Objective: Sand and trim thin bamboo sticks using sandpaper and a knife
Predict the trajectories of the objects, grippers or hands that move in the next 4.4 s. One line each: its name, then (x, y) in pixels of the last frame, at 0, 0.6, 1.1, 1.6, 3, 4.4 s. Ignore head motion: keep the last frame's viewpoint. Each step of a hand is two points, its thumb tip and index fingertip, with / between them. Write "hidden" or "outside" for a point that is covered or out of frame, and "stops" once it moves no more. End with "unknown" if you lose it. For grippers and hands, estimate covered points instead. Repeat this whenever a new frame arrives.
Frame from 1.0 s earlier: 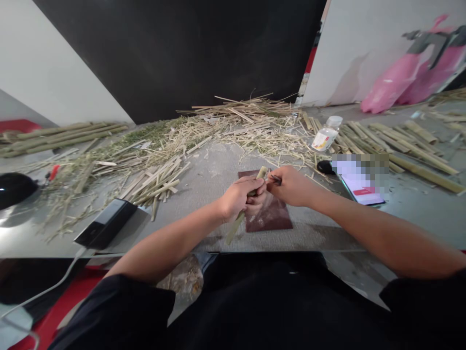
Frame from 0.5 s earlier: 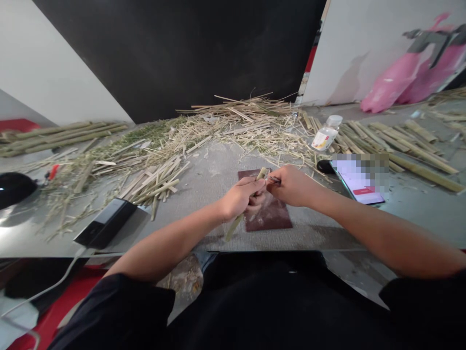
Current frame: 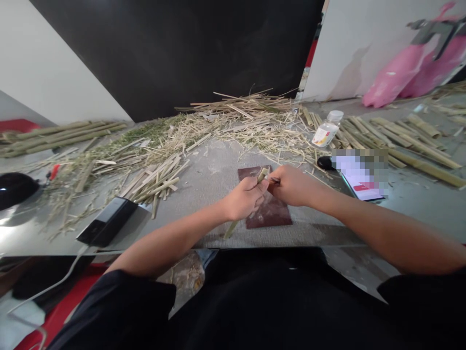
left hand: (271, 180)/(259, 191) (276, 186)/(261, 199) (265, 169)/(260, 179) (266, 170)/(259, 183) (254, 184)/(257, 189) (264, 172)/(262, 188)
right hand: (268, 188)/(282, 192) (269, 194)/(278, 195) (260, 181)/(281, 183) (271, 168)/(273, 186) (257, 177)/(272, 191) (270, 175)/(268, 190)

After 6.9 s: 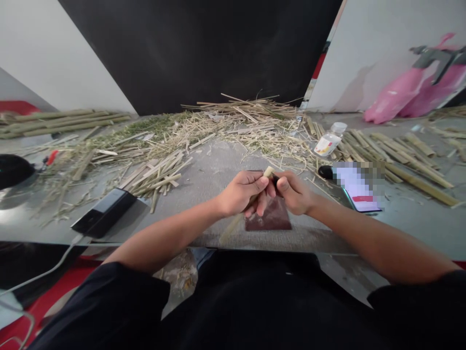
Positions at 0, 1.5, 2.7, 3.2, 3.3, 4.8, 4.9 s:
flat bamboo strip: (245, 207) (244, 181) (248, 184) (237, 186) (237, 187) (239, 176) (239, 176)
red and black utility knife: (277, 184) (289, 178) (285, 185) (281, 187) (279, 189) (288, 192) (287, 192)
left hand: (275, 176)/(271, 194) (259, 176)/(260, 183) (265, 187)/(260, 196) (261, 190)/(262, 198) (260, 192)/(263, 200) (264, 185)/(269, 182) (269, 194)/(265, 185)
right hand: (281, 181)/(274, 196) (275, 163)/(279, 181) (268, 179)/(275, 193) (265, 193)/(280, 199) (263, 195)/(280, 202) (273, 178)/(271, 197) (271, 181)/(272, 198)

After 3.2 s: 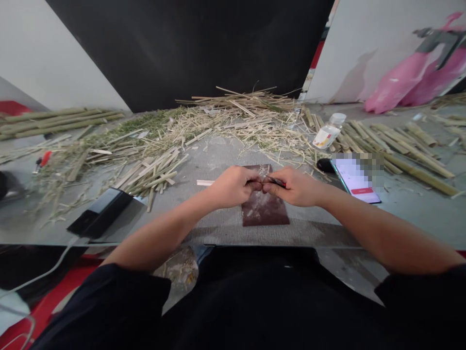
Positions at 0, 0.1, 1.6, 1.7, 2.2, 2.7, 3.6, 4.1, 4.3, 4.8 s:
flat bamboo strip: (233, 183) (233, 183) (233, 172) (234, 172) (234, 179) (235, 184) (236, 181) (230, 168) (233, 166) (234, 175)
red and black utility knife: (277, 182) (276, 184) (284, 187) (283, 187) (277, 191) (277, 191) (280, 182) (283, 186) (282, 183) (280, 187)
left hand: (257, 185)/(259, 193) (256, 188)/(260, 196) (260, 181)/(265, 178) (265, 189)/(262, 181) (282, 200)/(254, 194) (282, 199)/(252, 194) (273, 184)/(257, 191) (259, 176)/(257, 174) (258, 176)/(260, 172) (281, 201)/(258, 184)
right hand: (261, 188)/(277, 194) (260, 191)/(276, 197) (268, 173)/(267, 193) (266, 176)/(268, 193) (259, 184)/(274, 202) (261, 182)/(276, 200) (261, 178)/(273, 191) (263, 169)/(266, 186) (263, 169)/(267, 187) (262, 176)/(266, 192)

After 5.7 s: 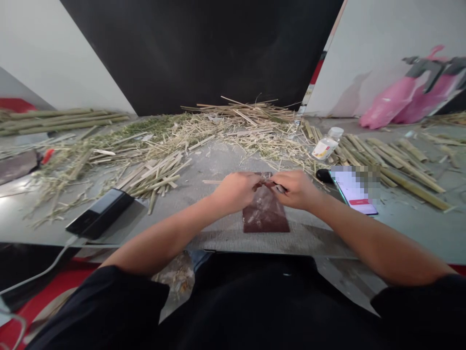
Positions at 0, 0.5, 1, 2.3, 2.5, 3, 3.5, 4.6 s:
flat bamboo strip: (237, 182) (236, 190) (238, 182) (246, 194) (246, 195) (248, 194) (248, 196) (252, 197)
red and black utility knife: (281, 189) (283, 187) (284, 187) (280, 185) (281, 186) (279, 191) (276, 192) (279, 198)
left hand: (256, 186)/(260, 188) (257, 190)/(262, 187) (260, 188)/(262, 189) (270, 180)/(264, 186) (271, 180)/(264, 186) (272, 188)/(267, 197) (264, 191)/(265, 200) (276, 199)/(269, 208)
right hand: (270, 188)/(270, 190) (265, 196)/(273, 192) (269, 187)/(271, 192) (268, 185)/(268, 191) (265, 185)/(266, 195) (269, 193)/(269, 202) (269, 195)/(268, 202) (268, 201)/(270, 207)

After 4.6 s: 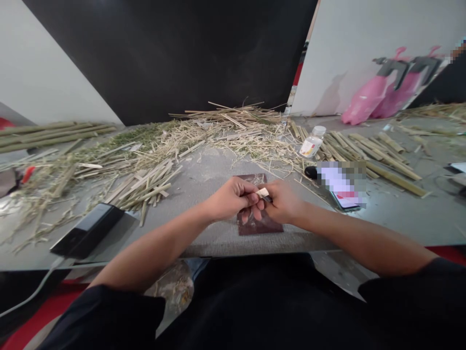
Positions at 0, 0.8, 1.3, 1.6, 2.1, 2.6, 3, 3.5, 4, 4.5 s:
flat bamboo strip: (242, 200) (240, 198) (234, 191) (224, 192) (213, 192) (223, 184) (223, 190) (226, 194) (233, 192) (235, 190)
red and black utility knife: (269, 199) (267, 192) (274, 183) (272, 184) (268, 189) (275, 189) (273, 181) (273, 191) (275, 194) (277, 188)
left hand: (265, 200)/(259, 210) (261, 193)/(257, 202) (256, 191)/(252, 200) (245, 193)/(248, 201) (240, 195)/(238, 204) (244, 185)/(251, 187) (245, 187)/(247, 190) (247, 194)/(242, 201) (263, 196)/(253, 201) (261, 192)/(249, 195)
right hand: (259, 203)/(262, 208) (252, 195)/(258, 206) (257, 183)/(265, 194) (253, 188)/(269, 198) (250, 194)/(271, 200) (261, 188)/(261, 186) (255, 179)/(266, 194) (250, 186)/(265, 198) (261, 184)/(266, 198) (259, 184)/(257, 186)

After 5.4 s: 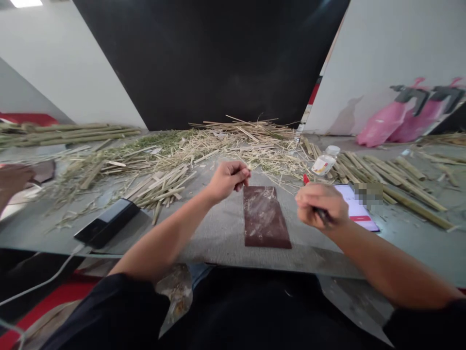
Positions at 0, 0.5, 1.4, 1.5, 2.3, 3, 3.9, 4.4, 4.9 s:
flat bamboo strip: (234, 178) (243, 203) (249, 205) (248, 204) (242, 204) (237, 197) (242, 203) (237, 203) (233, 199)
red and black utility knife: (317, 204) (283, 188) (277, 213) (276, 211) (272, 203) (277, 195) (268, 204) (266, 198) (288, 180)
left hand: (251, 170)/(245, 178) (264, 183)/(253, 192) (288, 222)/(260, 208) (288, 220)/(261, 208) (282, 208)/(257, 204) (268, 189)/(253, 201) (279, 208)/(256, 204) (273, 202)/(253, 204) (266, 195)/(246, 202)
right hand: (293, 200)/(299, 200) (270, 187)/(283, 197) (267, 216)/(274, 214) (267, 217)/(274, 214) (272, 210)/(273, 211) (274, 197)/(273, 197) (269, 212)/(270, 215) (269, 203)/(267, 201) (279, 182)/(282, 191)

